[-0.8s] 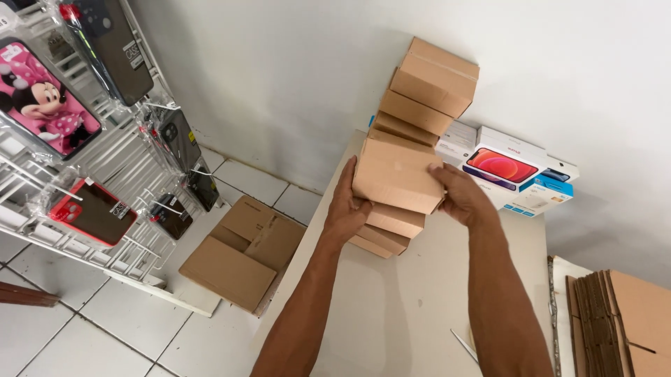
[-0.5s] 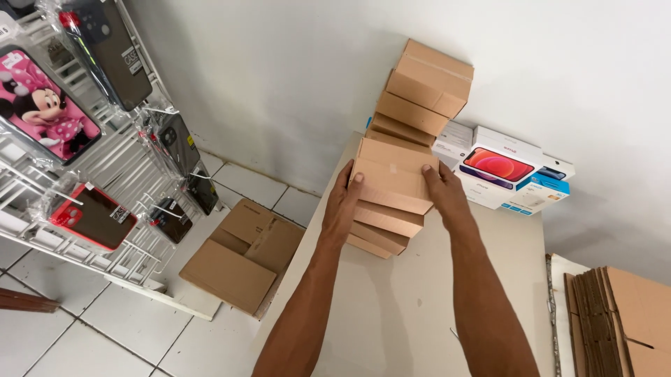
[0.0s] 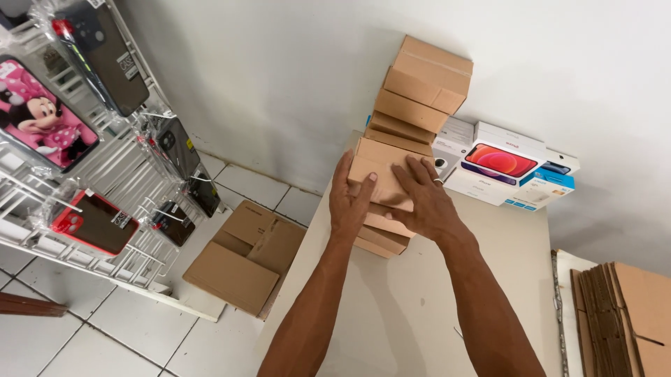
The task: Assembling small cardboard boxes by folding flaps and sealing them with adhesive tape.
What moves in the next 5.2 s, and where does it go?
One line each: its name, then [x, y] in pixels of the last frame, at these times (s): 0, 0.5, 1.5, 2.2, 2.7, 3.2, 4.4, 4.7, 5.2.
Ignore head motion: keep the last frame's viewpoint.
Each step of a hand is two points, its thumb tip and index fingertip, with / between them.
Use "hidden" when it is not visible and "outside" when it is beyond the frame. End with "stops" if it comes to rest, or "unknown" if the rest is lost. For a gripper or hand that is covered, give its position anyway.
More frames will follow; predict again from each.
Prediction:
left hand: [376, 170]/[351, 150] [381, 171]/[359, 147] [380, 190]/[355, 162] [383, 182]/[349, 160] [322, 290]/[297, 261] [326, 363]/[318, 339] [324, 318]/[315, 316] [321, 307]/[317, 306] [320, 312]/[321, 315]
right hand: [388, 216]/[394, 170] [393, 209]/[402, 159] [417, 189]/[427, 157] [410, 198]/[442, 147] [459, 339]/[480, 316] outside outside outside [450, 371]/outside

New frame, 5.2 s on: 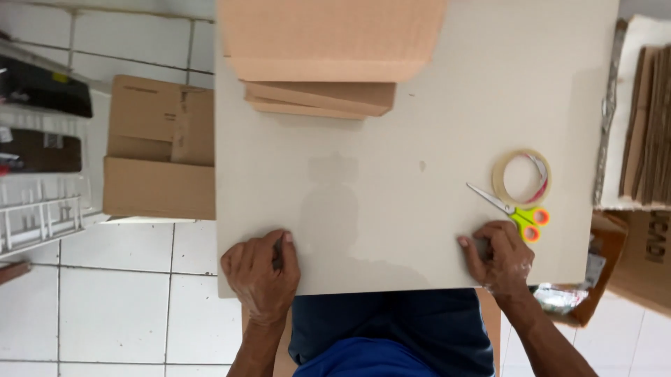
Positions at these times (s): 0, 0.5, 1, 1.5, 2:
left hand: [282, 233]/[285, 235] [287, 229]/[287, 232] [293, 235]/[288, 237] [292, 240]/[285, 243] [295, 372]/[287, 339]
right hand: [462, 234]/[480, 238] [470, 233]/[486, 236] [471, 235]/[487, 238] [472, 236]/[484, 240] [476, 353]/[497, 331]

